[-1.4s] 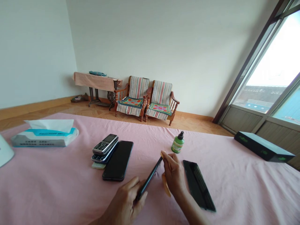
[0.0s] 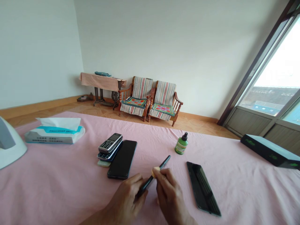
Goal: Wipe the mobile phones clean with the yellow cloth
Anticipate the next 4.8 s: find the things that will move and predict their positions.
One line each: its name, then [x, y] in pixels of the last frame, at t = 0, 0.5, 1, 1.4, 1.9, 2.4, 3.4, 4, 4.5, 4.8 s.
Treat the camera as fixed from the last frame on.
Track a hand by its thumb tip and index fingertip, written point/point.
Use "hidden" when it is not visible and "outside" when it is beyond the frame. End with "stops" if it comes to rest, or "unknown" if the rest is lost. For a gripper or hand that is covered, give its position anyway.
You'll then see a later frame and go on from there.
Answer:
dark smartphone: [151, 180] [152, 175] [152, 174] [151, 175] [150, 175] [151, 176] stops
yellow cloth: [156, 171] [169, 190] [170, 187] [167, 188] [166, 191] [165, 194] [168, 195] [166, 191] [166, 191] [167, 198]
left hand: [149, 189]/[154, 192] [144, 184]/[151, 172] [138, 175]/[148, 163] [137, 178]/[148, 165] [137, 179]/[148, 166] [139, 180]/[150, 168] stops
right hand: [161, 182]/[152, 171] [172, 166]/[167, 159] [171, 165]/[167, 164] [169, 166]/[164, 164] [171, 168]/[165, 161] [169, 171]/[164, 178] [169, 172]/[167, 181] [168, 169]/[164, 168] [169, 169]/[164, 168] [171, 177]/[167, 182]

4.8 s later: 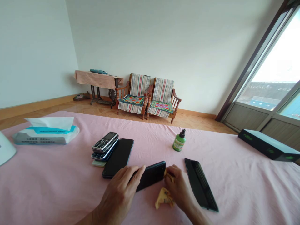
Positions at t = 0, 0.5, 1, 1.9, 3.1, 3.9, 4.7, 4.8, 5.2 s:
dark smartphone: [149, 176] [149, 176] [149, 178] [149, 178] [156, 180] [157, 198] [158, 189] [158, 188] [159, 183]
yellow cloth: [164, 196] [166, 198] [169, 196] [177, 195] [178, 179] [171, 190] [173, 183] [174, 185] [170, 190]
left hand: [135, 180]/[146, 167] [135, 178]/[146, 166] [134, 178]/[147, 166] [138, 187]/[143, 181] [134, 210]/[161, 189] outside/[162, 192] [148, 215]/[159, 196] [147, 214]/[159, 197] [145, 206]/[159, 187]
right hand: [168, 175]/[164, 180] [170, 178]/[167, 185] [169, 177]/[166, 179] [171, 177]/[172, 179] [176, 161]/[177, 168] [169, 167]/[170, 176] [175, 160]/[173, 168] [173, 161]/[171, 168] [172, 163]/[171, 166]

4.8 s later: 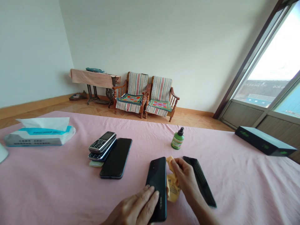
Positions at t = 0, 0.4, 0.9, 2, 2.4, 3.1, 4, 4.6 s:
dark smartphone: [157, 187] [158, 182] [158, 182] [156, 180] [156, 180] [157, 180] [153, 177] [153, 176]
yellow cloth: [172, 184] [169, 188] [170, 181] [166, 187] [166, 187] [168, 186] [152, 188] [152, 188]
left hand: [146, 213]/[158, 196] [143, 205]/[157, 186] [144, 205]/[158, 188] [144, 199]/[155, 180] [141, 201]/[157, 181] [141, 201]/[157, 183] [146, 198]/[155, 194] [147, 193]/[153, 196]
right hand: [171, 160]/[170, 167] [170, 161]/[169, 165] [171, 162]/[167, 160] [168, 166]/[162, 161] [169, 165]/[163, 161] [171, 163]/[165, 159] [155, 187]/[147, 182] [155, 187]/[147, 178]

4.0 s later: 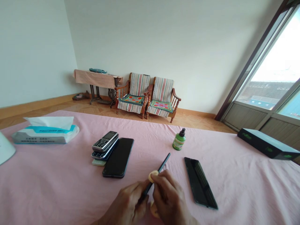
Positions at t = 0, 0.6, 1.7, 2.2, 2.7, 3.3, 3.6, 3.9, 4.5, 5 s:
dark smartphone: [155, 176] [155, 175] [155, 178] [156, 178] [153, 178] [152, 181] [150, 176] [149, 174] [148, 173] [151, 175]
yellow cloth: [153, 187] [154, 188] [167, 191] [165, 187] [162, 189] [156, 169] [159, 196] [160, 199] [158, 184] [156, 188]
left hand: [148, 197]/[156, 194] [149, 193]/[154, 195] [148, 195]/[156, 195] [145, 197]/[156, 189] [142, 191]/[152, 178] [139, 193]/[156, 185] [142, 190]/[150, 179] [142, 187]/[148, 175] [144, 185]/[150, 174] [146, 186]/[151, 176]
right hand: [157, 187]/[149, 181] [157, 186]/[149, 177] [169, 165]/[163, 160] [168, 167]/[163, 162] [166, 169]/[162, 165] [159, 171]/[155, 173] [163, 176]/[157, 172] [168, 186]/[163, 176] [159, 195]/[157, 185] [161, 201]/[155, 192]

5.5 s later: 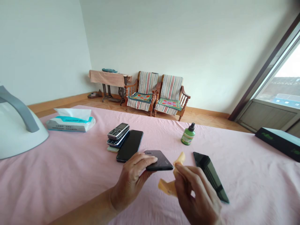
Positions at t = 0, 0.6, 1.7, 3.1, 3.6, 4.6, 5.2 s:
dark smartphone: [157, 161] [157, 161] [158, 161] [159, 161] [163, 169] stops
yellow cloth: [171, 182] [164, 175] [161, 175] [173, 191] [182, 178] [168, 186] [167, 182]
left hand: [156, 169]/[159, 160] [155, 170]/[160, 163] [155, 172]/[161, 165] [155, 171]/[160, 162] [147, 182]/[167, 177] [157, 193]/[170, 179] [159, 195]/[170, 185]
right hand: [177, 177]/[174, 169] [167, 186]/[161, 176] [166, 187]/[159, 177] [181, 165]/[178, 162] [186, 158]/[183, 156] [170, 167]/[166, 171] [171, 164]/[168, 165]

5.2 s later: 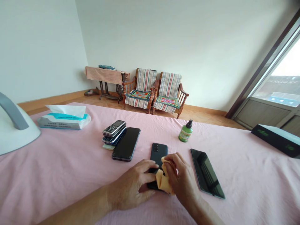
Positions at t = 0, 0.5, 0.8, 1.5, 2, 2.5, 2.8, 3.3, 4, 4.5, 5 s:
yellow cloth: [163, 179] [160, 183] [155, 173] [163, 168] [159, 166] [160, 162] [160, 149] [160, 148] [158, 148] [157, 149] [157, 150]
left hand: [155, 193]/[166, 182] [156, 186]/[164, 186] [148, 171]/[155, 178] [149, 164]/[151, 162] [148, 164]/[151, 165] [148, 172]/[155, 166] [148, 175]/[155, 169] [148, 176]/[155, 169] [153, 182]/[155, 171] [151, 181]/[155, 169] [150, 180]/[157, 173]
right hand: [168, 162]/[164, 163] [165, 165]/[162, 166] [161, 169]/[159, 170] [169, 164]/[165, 166] [164, 169]/[159, 176] [165, 162]/[162, 171] [164, 151]/[160, 157] [164, 151]/[160, 156] [162, 150]/[158, 156] [162, 151]/[157, 156] [162, 153]/[157, 156]

